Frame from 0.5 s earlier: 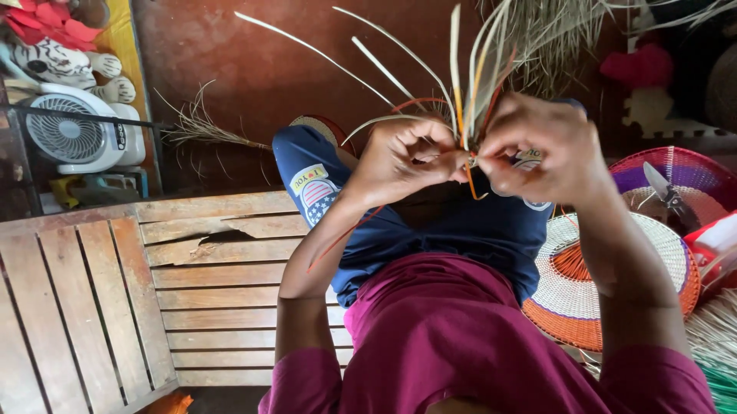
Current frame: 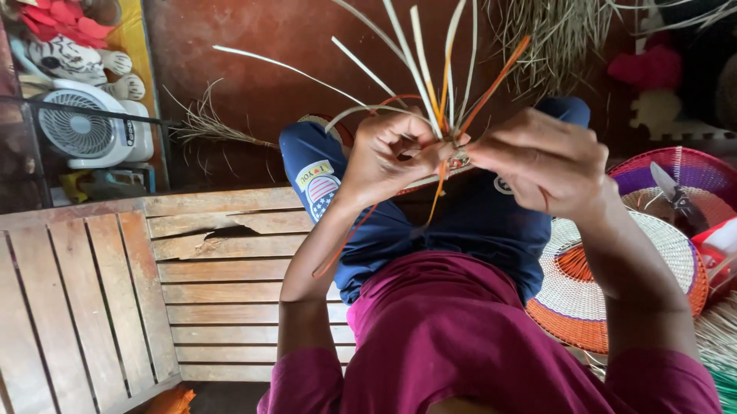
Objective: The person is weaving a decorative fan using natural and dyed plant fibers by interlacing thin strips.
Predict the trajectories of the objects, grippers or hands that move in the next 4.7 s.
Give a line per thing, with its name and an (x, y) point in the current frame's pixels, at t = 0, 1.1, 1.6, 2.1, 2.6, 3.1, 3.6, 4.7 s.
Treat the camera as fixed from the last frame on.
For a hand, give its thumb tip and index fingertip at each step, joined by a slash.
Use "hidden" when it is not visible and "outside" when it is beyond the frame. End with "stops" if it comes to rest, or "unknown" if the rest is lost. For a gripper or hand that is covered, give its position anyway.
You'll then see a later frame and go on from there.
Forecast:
bundle of natural and orange fiber strips: (449, 149) (422, 172) (456, 164) (474, 189) (482, 181) (488, 181) (486, 176) (480, 193)
left hand: (451, 150)/(439, 155) (421, 179)/(404, 182) (452, 182)/(444, 173) (467, 208)/(467, 209) (470, 194)/(481, 195) (471, 189)/(480, 191) (466, 188)/(478, 182) (471, 206)/(468, 207)
right hand: (485, 156)/(467, 159) (435, 177)/(437, 178) (451, 217)/(427, 198) (446, 268)/(409, 237) (482, 184)/(484, 162) (496, 164)/(514, 169) (492, 187)/(490, 173) (486, 174)/(485, 165)

